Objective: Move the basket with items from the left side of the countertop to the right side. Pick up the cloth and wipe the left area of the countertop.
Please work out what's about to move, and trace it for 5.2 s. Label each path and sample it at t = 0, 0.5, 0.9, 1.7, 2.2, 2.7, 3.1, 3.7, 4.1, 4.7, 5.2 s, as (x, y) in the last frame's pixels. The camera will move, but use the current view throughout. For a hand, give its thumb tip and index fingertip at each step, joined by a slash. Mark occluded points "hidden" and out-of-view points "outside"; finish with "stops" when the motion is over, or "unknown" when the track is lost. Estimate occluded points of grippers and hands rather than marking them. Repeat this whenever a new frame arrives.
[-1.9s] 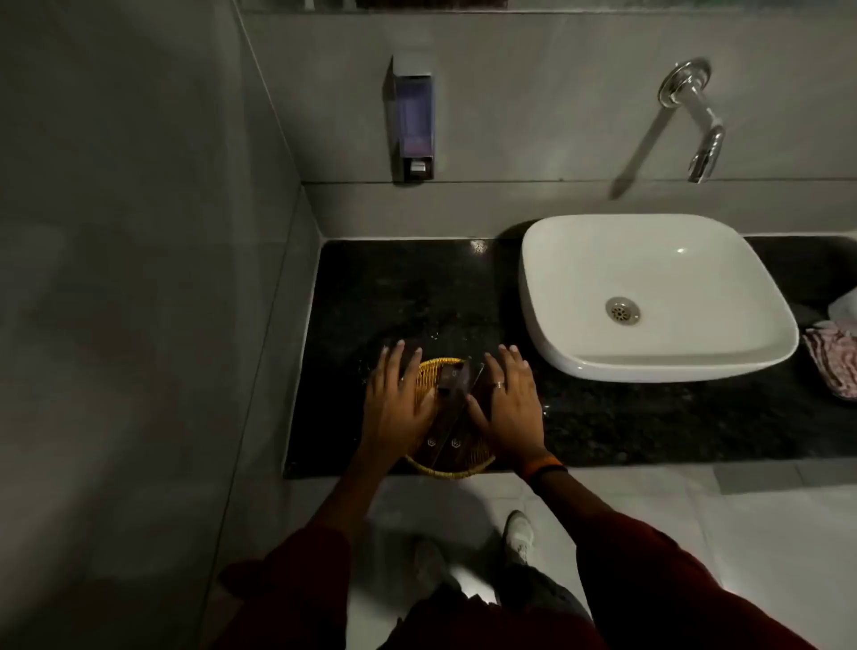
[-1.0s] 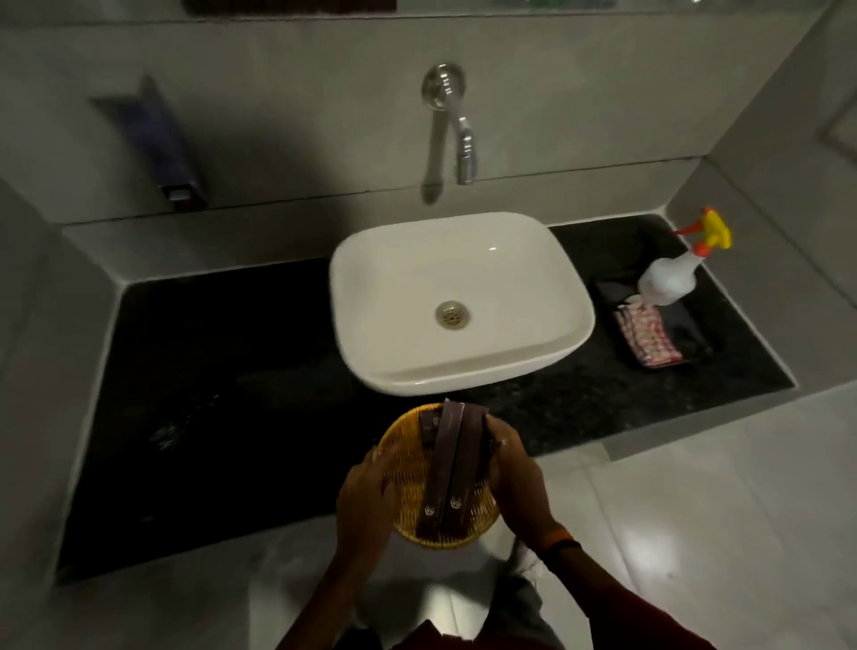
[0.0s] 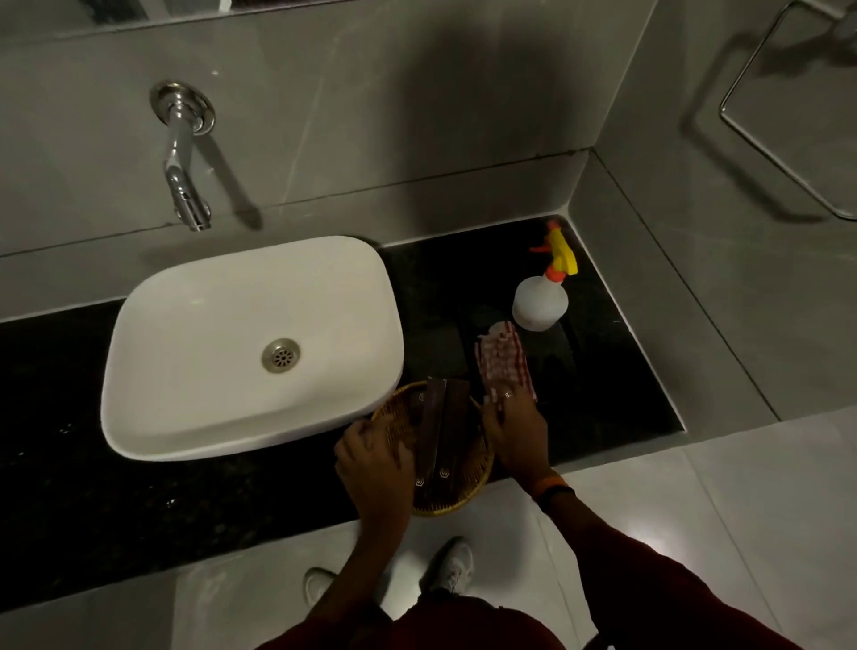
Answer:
red and white checkered cloth: (505, 365) (505, 360) (491, 352) (78, 537) (129, 519) (137, 428) (10, 441) (21, 447) outside outside outside
left hand: (401, 453)/(388, 428) (499, 359)/(502, 335) (482, 339)/(476, 317) (62, 533)/(63, 497) (46, 543)/(45, 503) (52, 546)/(44, 501) (55, 564)/(60, 532) (47, 437)/(32, 405) outside outside outside
right hand: (485, 401)/(488, 384) (508, 350)/(517, 341) (489, 326)/(492, 320) (73, 537)/(57, 532) (120, 519)/(140, 478) (114, 431)/(147, 404) outside/(7, 421) (81, 475)/(108, 434) (81, 475)/(107, 435) (72, 484)/(96, 441) outside

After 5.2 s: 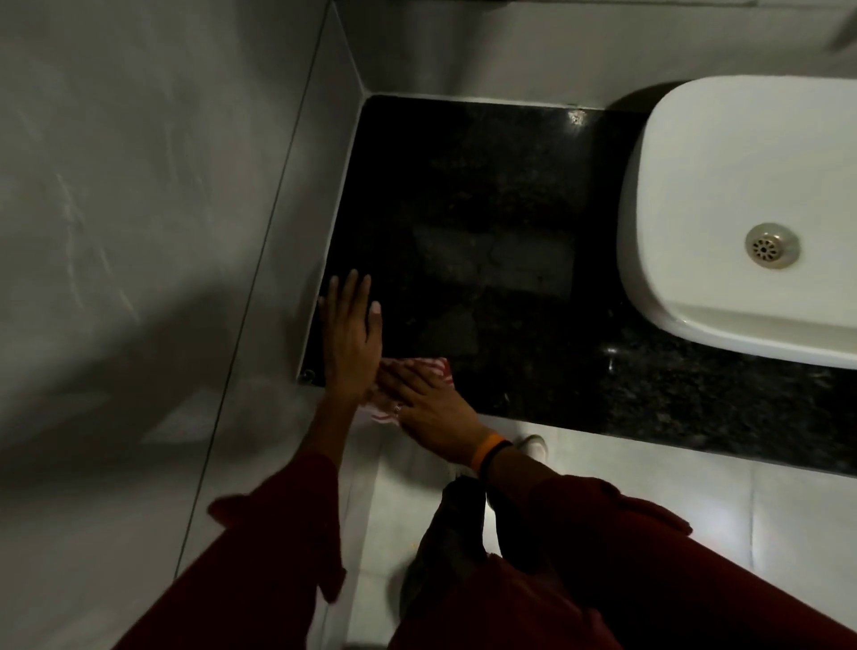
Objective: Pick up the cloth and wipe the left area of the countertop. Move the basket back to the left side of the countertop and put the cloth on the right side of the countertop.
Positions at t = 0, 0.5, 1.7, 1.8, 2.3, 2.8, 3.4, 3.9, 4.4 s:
red and white checkered cloth: (408, 386) (519, 383) (475, 402) (488, 383) (497, 347) (499, 236) (503, 244) stops
left hand: (372, 305)/(362, 277) (391, 320)/(390, 285) (391, 320)/(384, 284) (391, 319)/(385, 284) (392, 319)/(384, 285) (391, 318)/(383, 281) (509, 231)/(498, 176) outside outside
right hand: (398, 419)/(376, 385) (516, 410)/(508, 373) (483, 394)/(475, 382) (502, 378)/(474, 372) (482, 373)/(487, 334) (479, 256)/(489, 219) (541, 221)/(577, 167) outside outside

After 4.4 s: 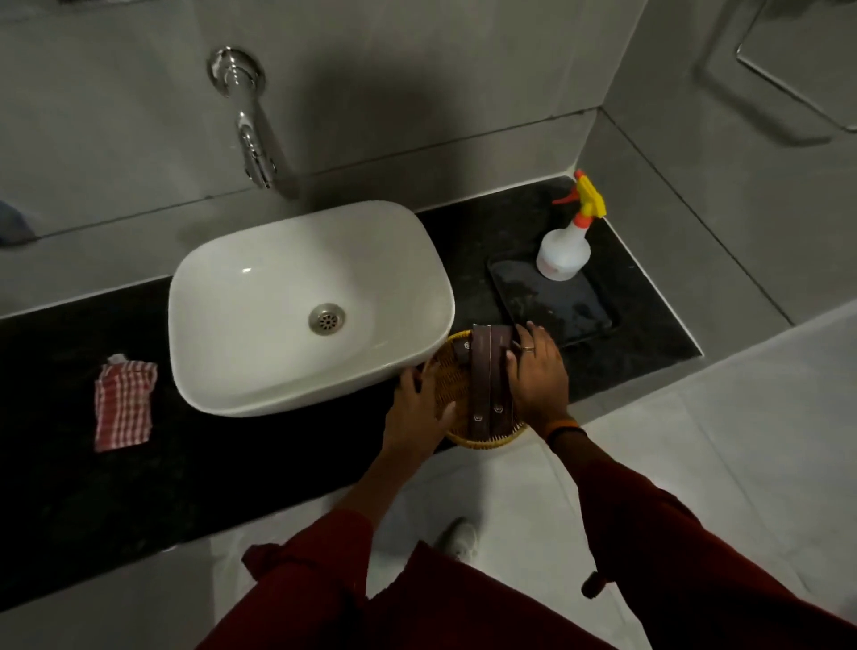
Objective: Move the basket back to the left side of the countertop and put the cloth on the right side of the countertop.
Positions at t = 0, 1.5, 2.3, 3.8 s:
round yellow wicker basket with brown items: (479, 387) (130, 502) stops
red and white checkered cloth: (125, 403) (125, 403) (115, 386) (550, 320)
left hand: (452, 405)/(433, 365) (18, 547)/(29, 501) (78, 403)/(78, 378) (541, 329)/(531, 304)
right hand: (511, 354)/(523, 331) (120, 489)/(132, 457) (119, 384)/(143, 378) (568, 315)/(557, 296)

